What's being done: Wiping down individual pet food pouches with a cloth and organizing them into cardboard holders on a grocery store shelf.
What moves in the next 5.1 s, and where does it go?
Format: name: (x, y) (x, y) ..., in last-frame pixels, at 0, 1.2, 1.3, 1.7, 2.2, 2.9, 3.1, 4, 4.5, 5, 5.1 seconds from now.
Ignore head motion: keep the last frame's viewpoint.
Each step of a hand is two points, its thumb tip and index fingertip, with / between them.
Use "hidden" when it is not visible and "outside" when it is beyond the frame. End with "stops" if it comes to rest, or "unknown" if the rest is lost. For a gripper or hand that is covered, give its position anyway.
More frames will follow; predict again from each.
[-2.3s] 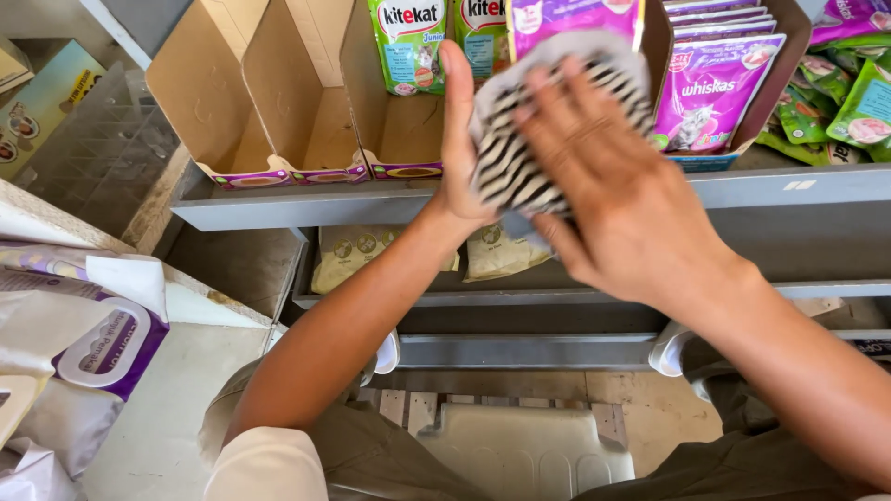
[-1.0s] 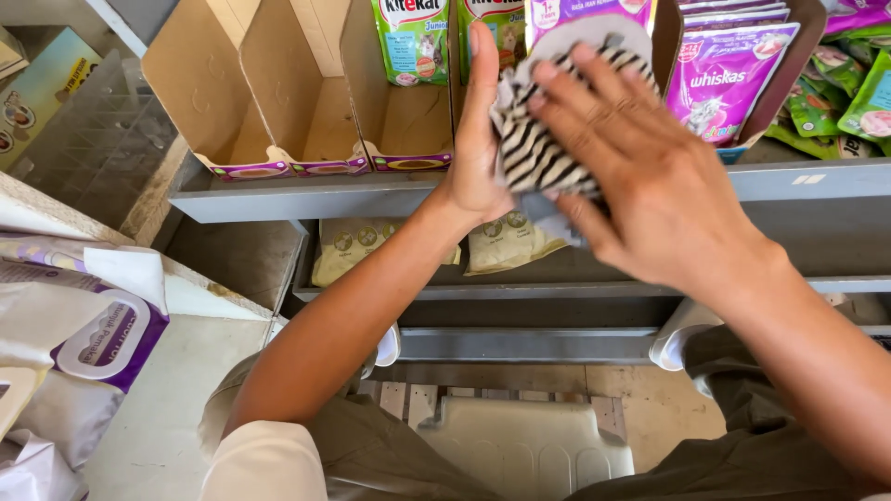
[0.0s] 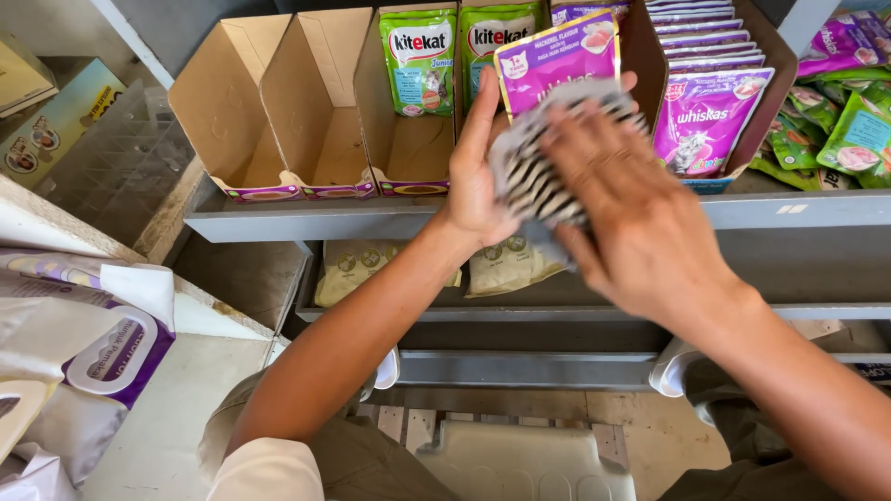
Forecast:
purple Whiskas cat food pouch: (561, 77) (549, 83) (545, 77) (538, 78) (527, 80) (514, 85) (523, 85) (563, 82) (587, 80) (561, 110) (555, 105)
black and white striped cloth: (560, 160) (555, 181) (578, 154) (583, 172) (584, 166) (595, 149) (565, 182) (591, 129) (594, 187) (688, 135) (724, 116)
left hand: (484, 79)/(584, 68) (433, 76)/(570, 49) (432, 76)/(573, 49) (474, 87)/(507, 53) (462, 75)/(517, 46) (456, 62)/(541, 29) (455, 77)/(509, 51) (487, 99)/(610, 104) (553, 118)/(556, 27) (531, 108)/(556, 97) (526, 107)/(549, 94)
right hand: (559, 221)/(557, 128) (543, 246)/(540, 162) (556, 224)/(565, 136) (556, 247)/(558, 154) (565, 231)/(566, 143) (573, 215)/(564, 142) (570, 227)/(549, 156) (578, 191)/(582, 95) (570, 190)/(580, 135) (693, 111)/(692, 74) (730, 94)/(785, 41)

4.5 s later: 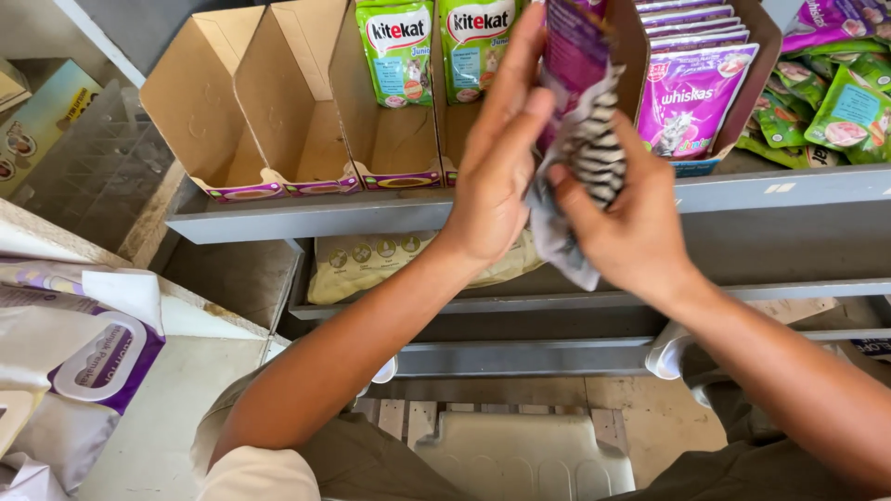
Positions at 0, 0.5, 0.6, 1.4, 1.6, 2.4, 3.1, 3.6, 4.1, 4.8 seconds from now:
purple Whiskas cat food pouch: (575, 63) (549, 94) (543, 90) (589, 69) (585, 73) (570, 86) (572, 79) (565, 80) (588, 82) (565, 83)
black and white striped cloth: (585, 174) (680, 118) (717, 97) (569, 143) (588, 123) (576, 136) (573, 158) (565, 153) (568, 161) (564, 152)
left hand: (541, 103)/(542, 7) (518, 93)/(544, 81) (513, 93)/(536, 78) (477, 113)/(579, 93) (475, 112)/(572, 97) (469, 104)/(576, 86) (462, 102)/(580, 90) (459, 100)/(571, 88) (481, 94)/(588, 93) (461, 99)/(576, 97)
right hand: (561, 177)/(570, 121) (685, 92)/(683, 54) (723, 73)/(779, 16) (548, 207)/(556, 109) (556, 194)/(567, 88) (558, 185)/(579, 91) (558, 212)/(575, 118) (566, 205)/(561, 113) (564, 221)/(539, 131) (568, 216)/(558, 122)

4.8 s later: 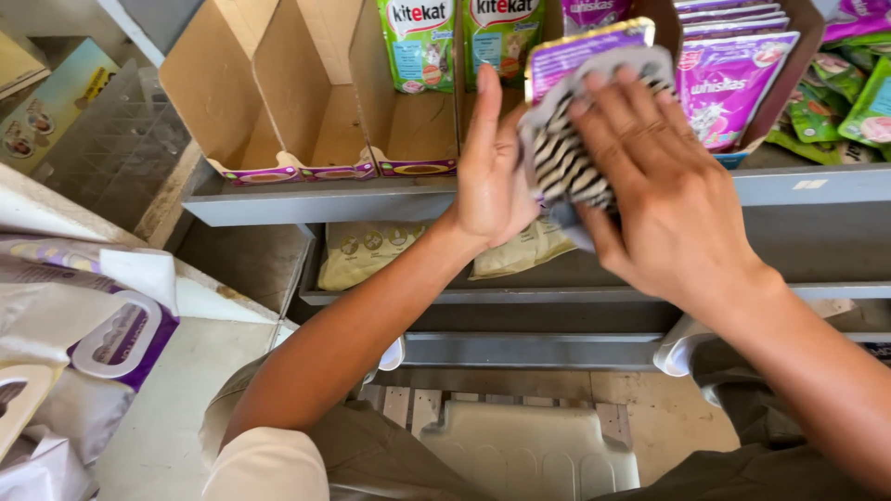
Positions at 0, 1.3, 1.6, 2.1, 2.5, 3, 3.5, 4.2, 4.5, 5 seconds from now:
purple Whiskas cat food pouch: (588, 67) (572, 69) (573, 72) (545, 67) (536, 77) (537, 77) (541, 81) (599, 59) (587, 53) (615, 90)
black and white striped cloth: (585, 139) (582, 147) (601, 133) (564, 193) (598, 166) (578, 184) (585, 168) (593, 149) (588, 152) (679, 144)
left hand: (479, 83)/(598, 81) (465, 81)/(584, 74) (466, 80)/(589, 64) (501, 75)/(561, 29) (491, 64)/(564, 18) (485, 75)/(540, 40) (502, 74)/(582, 36) (485, 68)/(583, 17) (482, 72)/(588, 11) (575, 105)/(558, 3)
right hand: (586, 206)/(580, 108) (576, 213)/(585, 112) (588, 201)/(599, 103) (561, 253)/(537, 168) (578, 235)/(582, 140) (579, 244)/(569, 146) (599, 224)/(593, 130) (602, 205)/(623, 90) (587, 212)/(632, 86) (636, 168)/(638, 144)

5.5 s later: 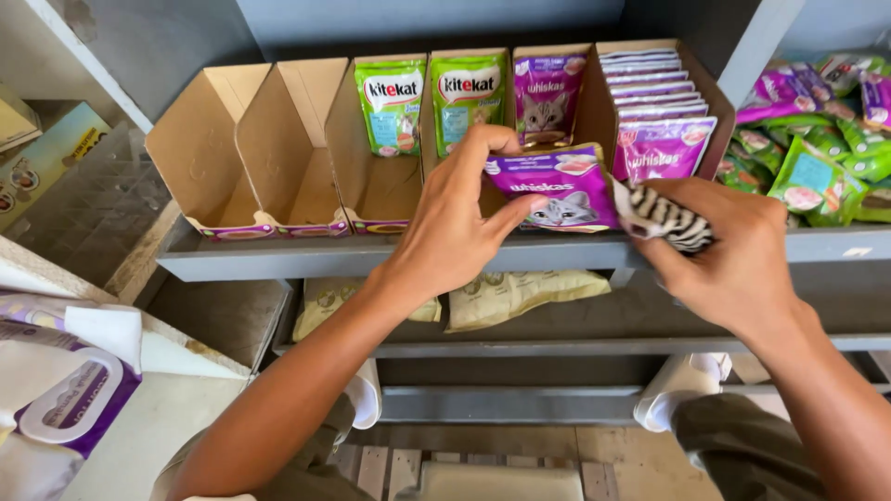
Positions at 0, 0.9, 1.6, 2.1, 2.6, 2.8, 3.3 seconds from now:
purple Whiskas cat food pouch: (553, 189) (577, 26) (562, 105) (558, 103) (560, 96) stops
black and white striped cloth: (665, 218) (622, 230) (619, 229) (624, 233) (625, 237) (620, 238) (637, 239)
left hand: (537, 200)/(515, 146) (560, 38)/outside (544, 74)/(551, 51) (515, 74)/(516, 61) (587, 161)/(590, 159) (576, 173)/(569, 163) (604, 184)/(597, 204)
right hand: (640, 232)/(646, 200) (589, 251)/(614, 199) (585, 249)/(615, 196) (583, 253)/(614, 199) (586, 255)/(617, 199) (583, 256)/(615, 204) (579, 249)/(610, 209)

